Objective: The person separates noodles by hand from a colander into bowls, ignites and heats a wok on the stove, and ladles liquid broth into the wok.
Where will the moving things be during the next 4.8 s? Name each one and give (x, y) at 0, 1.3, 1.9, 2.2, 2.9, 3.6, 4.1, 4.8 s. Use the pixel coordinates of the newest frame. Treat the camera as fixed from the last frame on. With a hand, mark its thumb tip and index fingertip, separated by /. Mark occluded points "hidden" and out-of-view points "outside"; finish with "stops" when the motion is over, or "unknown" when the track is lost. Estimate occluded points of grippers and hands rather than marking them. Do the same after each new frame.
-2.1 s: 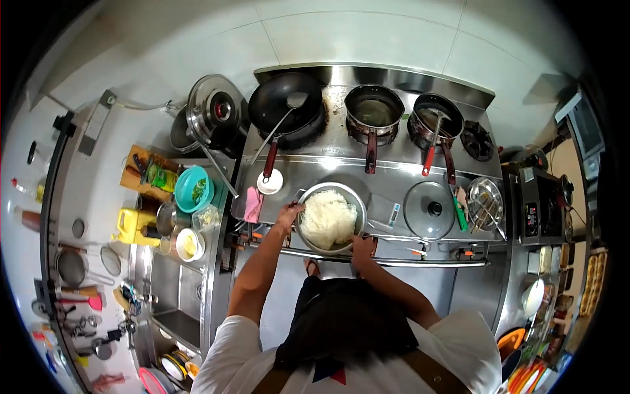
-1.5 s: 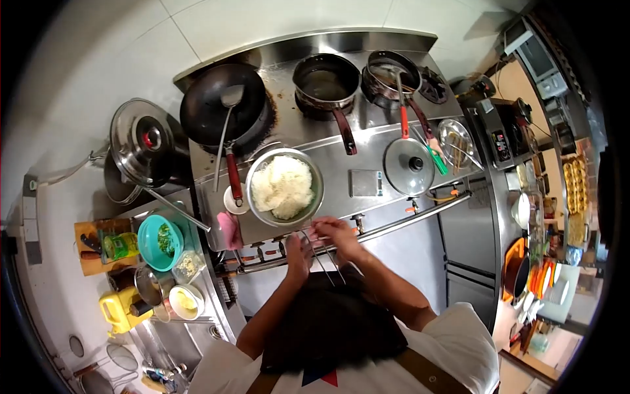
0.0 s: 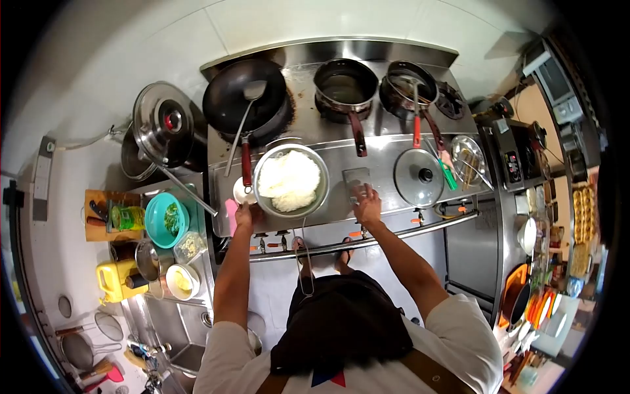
small silver kitchen scale: (358, 184) (367, 194) stops
left hand: (247, 200)/(254, 203) (368, 253)/(368, 251) (404, 291)/(408, 285) (384, 320)/(389, 315) (355, 354)/(353, 347) (386, 332)/(386, 330) (396, 336)/(394, 335) (399, 334)/(401, 328)
right hand: (356, 204)/(356, 187) (412, 296)/(411, 297) (413, 334)/(414, 328) (380, 368)/(382, 362) outside (451, 388)/(449, 384) (505, 369)/(504, 366) outside

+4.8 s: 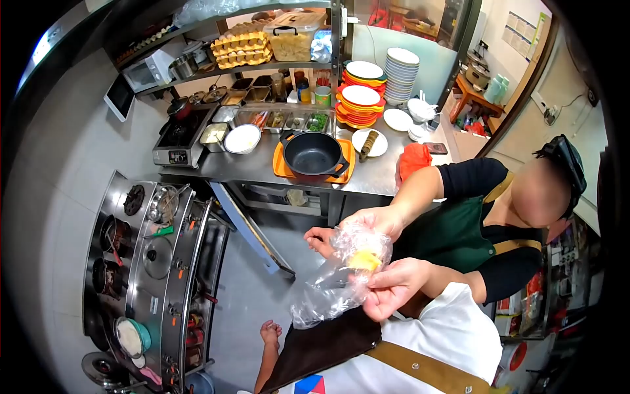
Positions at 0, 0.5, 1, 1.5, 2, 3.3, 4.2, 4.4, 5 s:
white bowl: (403, 57) (403, 57) (403, 57) (403, 57) (403, 57) (380, 101) (137, 298) stops
left hand: (275, 325)/(272, 320) (266, 321)/(266, 319) (272, 331)/(273, 329) (273, 316)/(276, 316) (283, 296)/(282, 294) (276, 327)/(276, 325) (249, 389)/(250, 389) (234, 390)/(237, 390) (190, 388)/(191, 387)
right hand: (368, 275)/(356, 283) (310, 258)/(305, 254) (319, 259)/(315, 257) (295, 235)/(290, 233) (374, 141)/(369, 142) (387, 123)/(388, 130) (154, 295)/(157, 297) (150, 295)/(154, 299) (157, 314)/(152, 312)

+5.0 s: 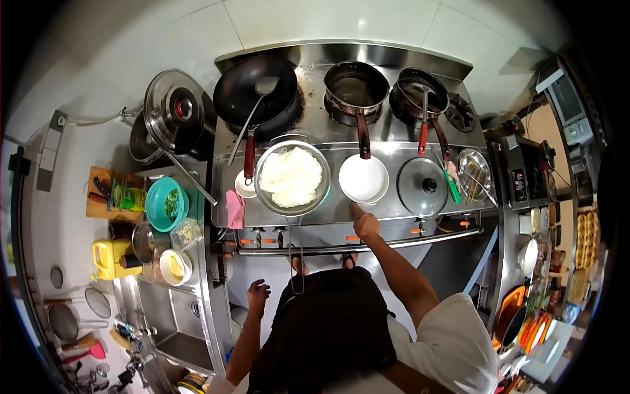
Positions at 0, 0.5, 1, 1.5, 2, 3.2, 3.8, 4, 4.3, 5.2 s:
pile of white rice noodles: (290, 177) (290, 177) (288, 179) (287, 184) (281, 184) (285, 176) (286, 177) (285, 182) (285, 183) (279, 183)
left hand: (266, 287)/(265, 281) (285, 255)/(292, 257) (274, 254)/(272, 255) (263, 256)/(263, 248) (258, 238)/(255, 228) (284, 179)/(296, 181) (284, 180)/(292, 180) (280, 183)/(284, 178) (273, 181)/(274, 173) (261, 181)/(272, 177)
right hand: (358, 217)/(354, 204) (349, 222)/(351, 205) (296, 194)/(303, 176) (305, 181)/(312, 163) (301, 180)/(306, 166) (286, 189)/(291, 186) (286, 188)/(293, 183) (297, 179)/(298, 179) (309, 175)/(309, 174) (297, 186)/(298, 184)

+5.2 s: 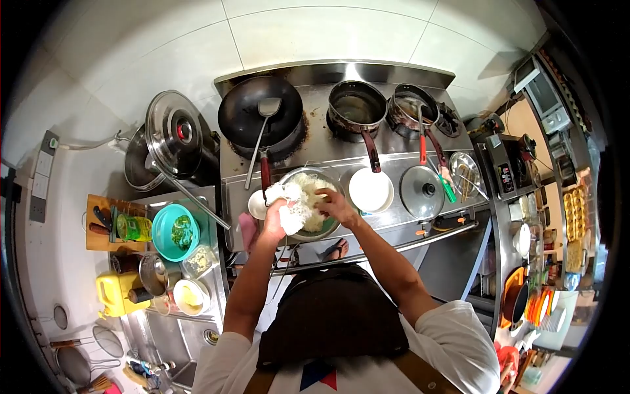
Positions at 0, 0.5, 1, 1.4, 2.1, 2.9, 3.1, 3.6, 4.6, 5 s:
left hand: (284, 201)/(292, 197) (281, 199)/(286, 195) (299, 206)/(299, 197) (289, 204)/(288, 196) (296, 206)/(293, 196) (293, 201)/(295, 195) (299, 205)/(297, 196) (284, 205)/(282, 196) (294, 205)/(290, 194) (294, 207)/(287, 194)
right hand: (319, 203)/(318, 201) (325, 198)/(327, 205) (309, 203)/(311, 206) (329, 193)/(328, 192) (318, 199)/(318, 199) (308, 203)/(309, 202) (308, 205)/(310, 200) (334, 194)/(331, 186) (308, 202)/(312, 196) (316, 198)/(316, 198)

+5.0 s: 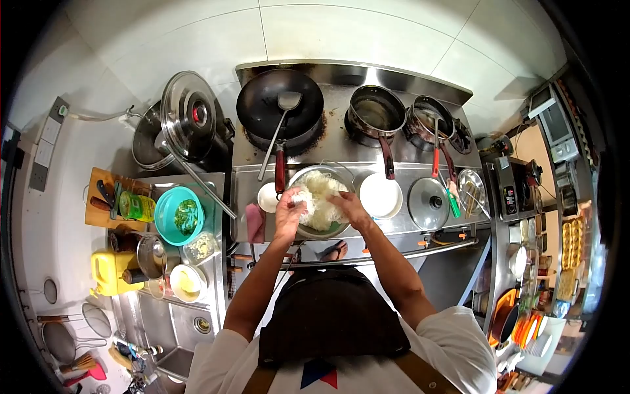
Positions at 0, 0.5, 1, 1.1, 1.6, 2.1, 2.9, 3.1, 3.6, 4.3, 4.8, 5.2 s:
handful of white rice noodles: hidden hidden hidden hidden hidden hidden (360, 188) (390, 186) (393, 196) (378, 197) stops
left hand: (307, 203)/(301, 190) (287, 194)/(288, 181) (312, 199)/(314, 197) (309, 197)/(309, 195) (301, 188)/(302, 187) (303, 198)/(302, 192) (292, 194)/(306, 194) (295, 197)/(305, 198) (300, 201)/(308, 200) (313, 199)/(311, 191) (304, 202)/(305, 195) (306, 198)/(310, 195)
right hand: (330, 197)/(328, 197) (341, 195)/(338, 192) (331, 194)/(327, 188) (335, 194)/(331, 188) (343, 187)/(344, 181) (341, 189)/(338, 188) (366, 181)/(365, 172) (398, 182)/(393, 171) (397, 190)/(392, 185) (389, 194)/(388, 188) (317, 214)/(319, 201) (329, 195)/(328, 189)

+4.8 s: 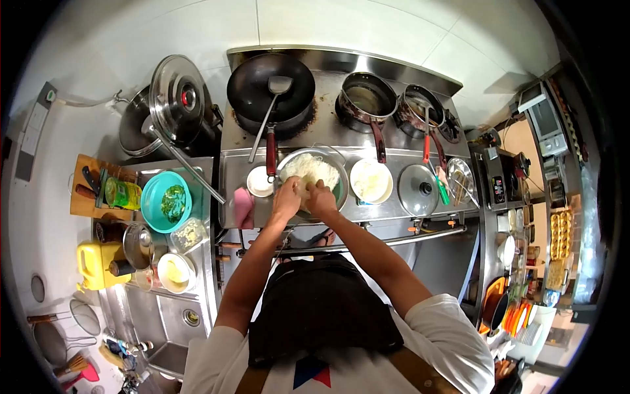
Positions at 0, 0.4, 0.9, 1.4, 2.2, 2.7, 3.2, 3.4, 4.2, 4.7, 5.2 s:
pile of white rice noodles: (310, 175) (306, 180) (310, 183) (310, 177) (314, 182) (312, 179) (310, 181) (308, 176) (309, 180) (311, 176) (325, 178)
left hand: (296, 184)/(297, 178) (298, 180)/(302, 177) (303, 186)/(301, 184) (305, 184)/(305, 181) (295, 188)/(292, 180) (310, 186)/(307, 173) (301, 183)/(298, 172) (302, 183)/(302, 176) (295, 187)/(293, 179) (313, 186)/(315, 182) (300, 182)/(298, 179)
right hand: (309, 198)/(311, 184) (322, 176)/(321, 171) (327, 180)/(327, 178) (313, 190)/(315, 188) (347, 169)/(346, 167) (335, 163)/(330, 160) (332, 163)/(328, 163) (312, 181)/(313, 184) (352, 158)/(346, 145) (342, 158)/(336, 153) (355, 142)/(348, 136)

